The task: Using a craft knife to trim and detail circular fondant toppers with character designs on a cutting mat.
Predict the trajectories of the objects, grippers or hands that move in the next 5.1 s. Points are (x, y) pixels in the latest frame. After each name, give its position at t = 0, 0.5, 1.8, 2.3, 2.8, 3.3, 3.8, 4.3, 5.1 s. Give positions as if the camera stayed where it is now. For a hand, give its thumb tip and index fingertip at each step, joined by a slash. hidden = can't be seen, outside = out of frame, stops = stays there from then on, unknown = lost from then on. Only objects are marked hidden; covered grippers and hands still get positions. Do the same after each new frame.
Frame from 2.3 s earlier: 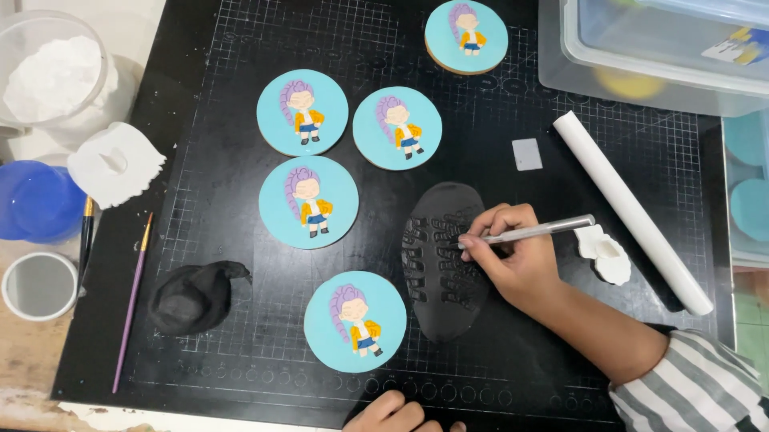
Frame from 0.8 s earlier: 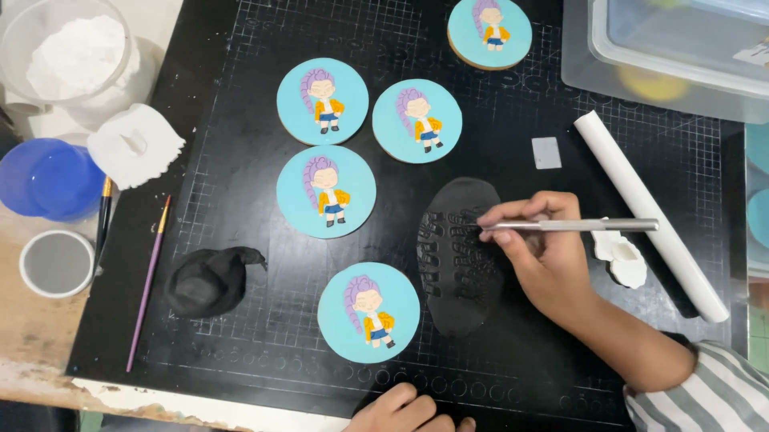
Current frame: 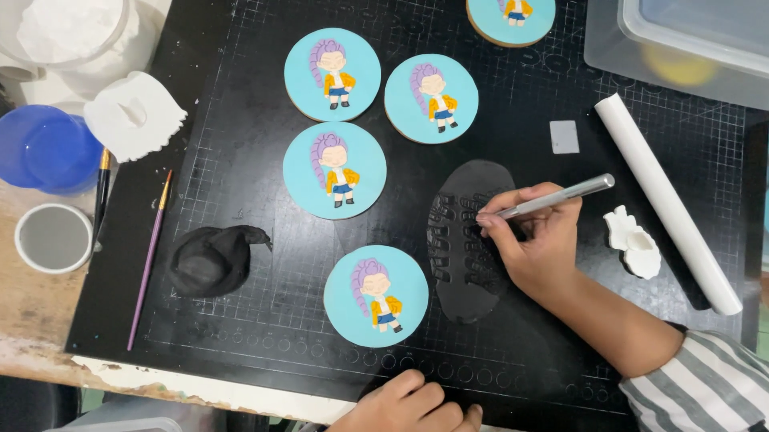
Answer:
silver craft knife: (547, 200) (543, 199) (528, 275) (533, 237) (532, 246) (533, 258) (533, 263) (532, 302) (546, 303)
right hand: (486, 216)/(525, 199) (483, 218)/(520, 200) (477, 263)/(488, 257) (476, 242)/(487, 231) (478, 247)/(488, 236) (480, 256)/(495, 236) (481, 259)/(498, 239) (487, 286)/(505, 271) (496, 285)/(520, 273)

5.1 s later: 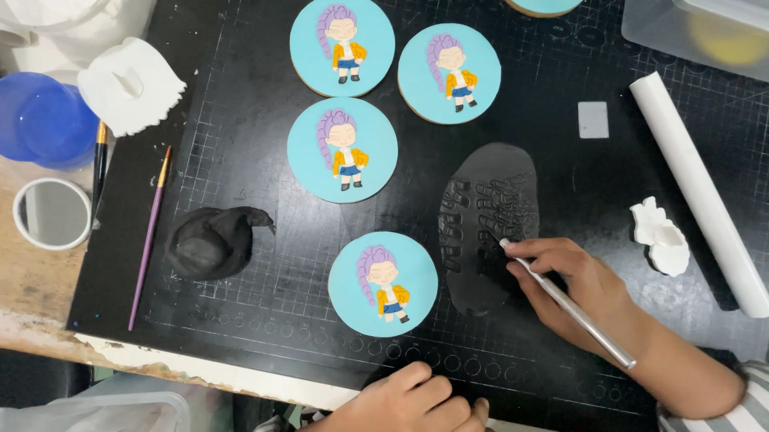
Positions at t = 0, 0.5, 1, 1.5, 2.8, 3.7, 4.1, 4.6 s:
silver craft knife: (564, 299) (565, 300) (559, 304) (557, 304) (574, 325) (489, 344) (492, 331) (490, 334)
left hand: (462, 406)/(481, 403) (464, 404)/(481, 402) (462, 403)/(480, 402) (466, 403)/(480, 403) (457, 415)/(480, 415) (374, 372)/(374, 357) (380, 368)/(379, 350) (379, 371)/(379, 347)
right hand: (509, 277)/(538, 265) (513, 275)/(538, 265) (507, 281)/(533, 272) (509, 282)/(533, 274) (523, 309)/(540, 315) (451, 350)/(455, 350) (452, 340)/(459, 328) (453, 342)/(458, 330)

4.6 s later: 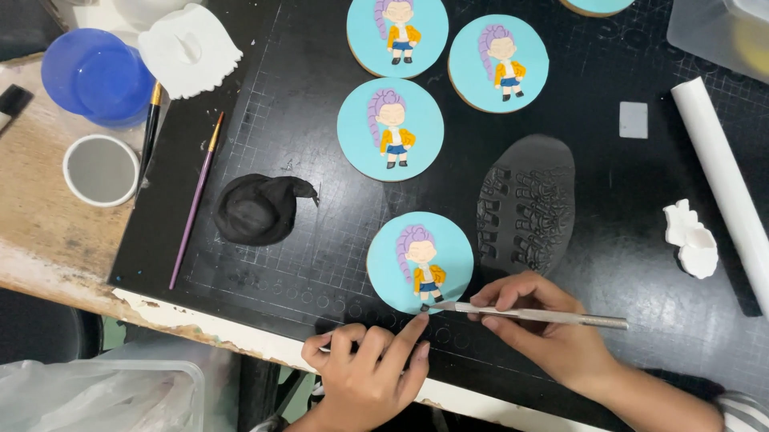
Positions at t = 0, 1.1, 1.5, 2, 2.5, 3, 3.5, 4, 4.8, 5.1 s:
silver craft knife: (530, 314) (528, 339) (527, 341) (528, 340) (528, 339) (527, 337) (524, 338) (525, 337) (543, 359) (553, 378)
left hand: (422, 341)/(422, 319) (419, 344)/(417, 311) (416, 345)/(415, 315) (415, 344)/(413, 313) (419, 343)/(416, 310) (416, 344)/(415, 315) (420, 342)/(416, 310) (420, 339)/(415, 309) (448, 372)/(426, 329) (450, 376)/(443, 371)
right hand: (491, 321)/(497, 310) (485, 337)/(501, 335) (485, 338)/(499, 336) (486, 338)/(500, 335) (488, 336)/(499, 335) (486, 334)/(499, 332) (486, 338)/(494, 325) (487, 335)/(493, 322) (506, 367)/(517, 353) (512, 391)/(526, 380)

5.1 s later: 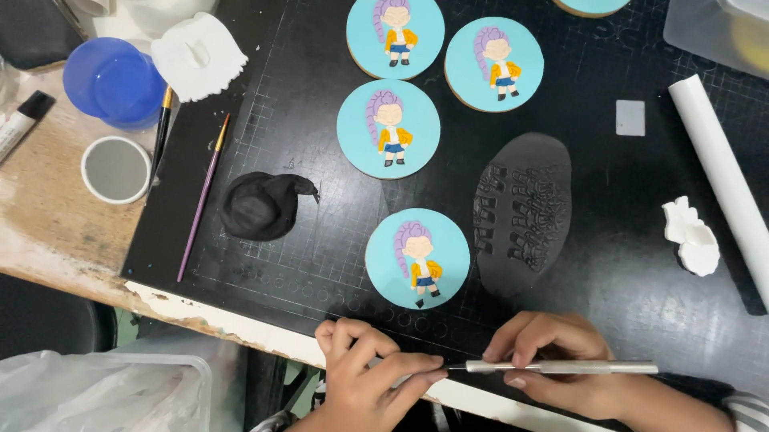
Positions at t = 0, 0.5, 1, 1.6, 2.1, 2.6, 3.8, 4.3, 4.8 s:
silver craft knife: (547, 366) (514, 381) (507, 373) (501, 369) (501, 365) (510, 359) (516, 355) stops
left hand: (445, 363)/(439, 359) (420, 351)/(389, 378) (395, 339)/(411, 335) (395, 335)/(410, 335) (398, 324)/(415, 310) (395, 321)/(414, 287) (396, 326)/(417, 298) (396, 326)/(414, 293) (397, 326)/(420, 301)
right hand: (507, 379)/(520, 368) (487, 381)/(491, 370) (466, 359)/(481, 358) (465, 351)/(476, 351) (469, 351)/(479, 353) (473, 346)/(478, 350) (473, 344)/(480, 346) stops

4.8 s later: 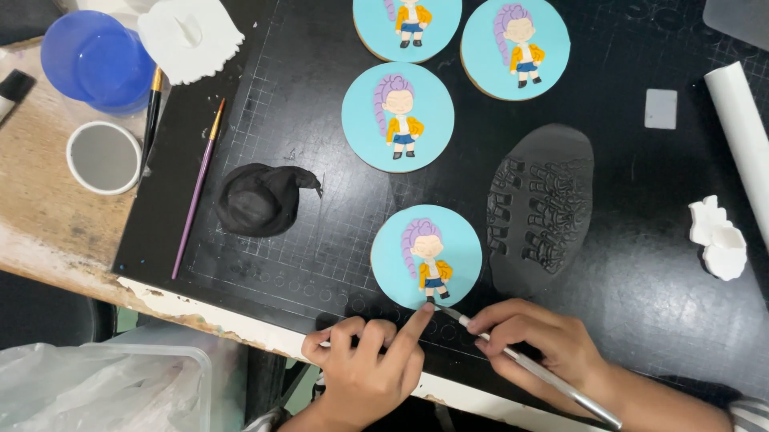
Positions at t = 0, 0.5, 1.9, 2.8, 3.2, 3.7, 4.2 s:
silver craft knife: (529, 365) (534, 355) (557, 339) (560, 298) (546, 326) (547, 325) (547, 320)
right hand: (484, 352)/(487, 354) (488, 345)/(487, 344) (509, 327)/(518, 331) (508, 309)/(527, 288) (490, 322)/(513, 312) (492, 320)/(518, 313) (493, 317)/(519, 309)

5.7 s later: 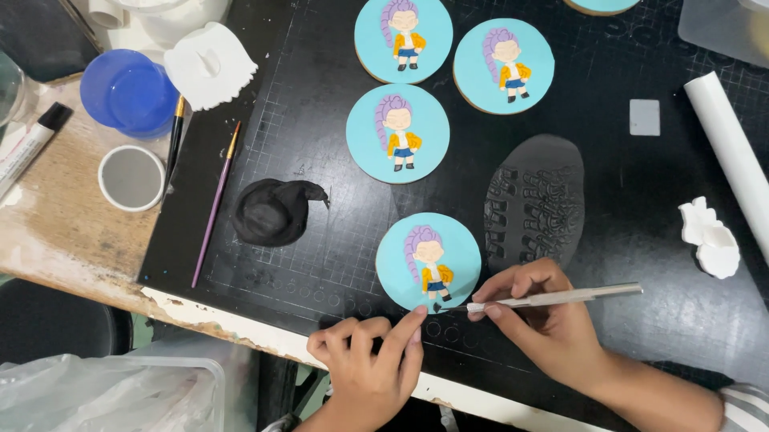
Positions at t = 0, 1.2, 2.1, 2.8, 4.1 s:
silver craft knife: (542, 300) (544, 317) (542, 314) (539, 321) (496, 381)
right hand: (494, 309)/(514, 294) (492, 321)/(516, 310) (490, 319)/(513, 306) (484, 322)/(506, 313) (471, 367)/(459, 352)

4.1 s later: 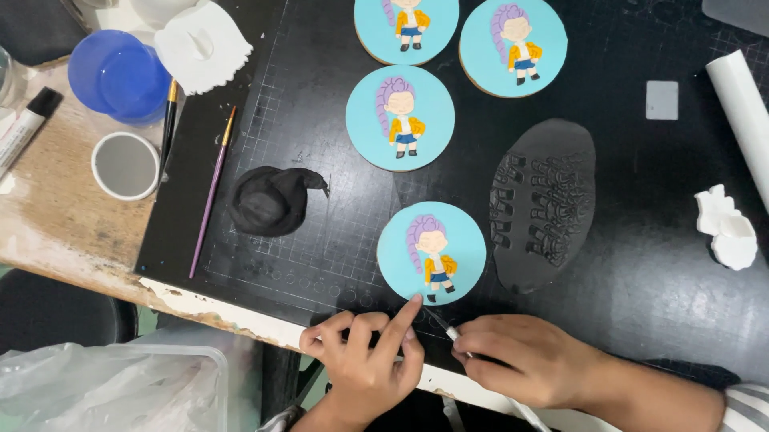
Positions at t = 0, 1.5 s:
left hand: (398, 327)/(417, 299) (406, 330)/(433, 298)

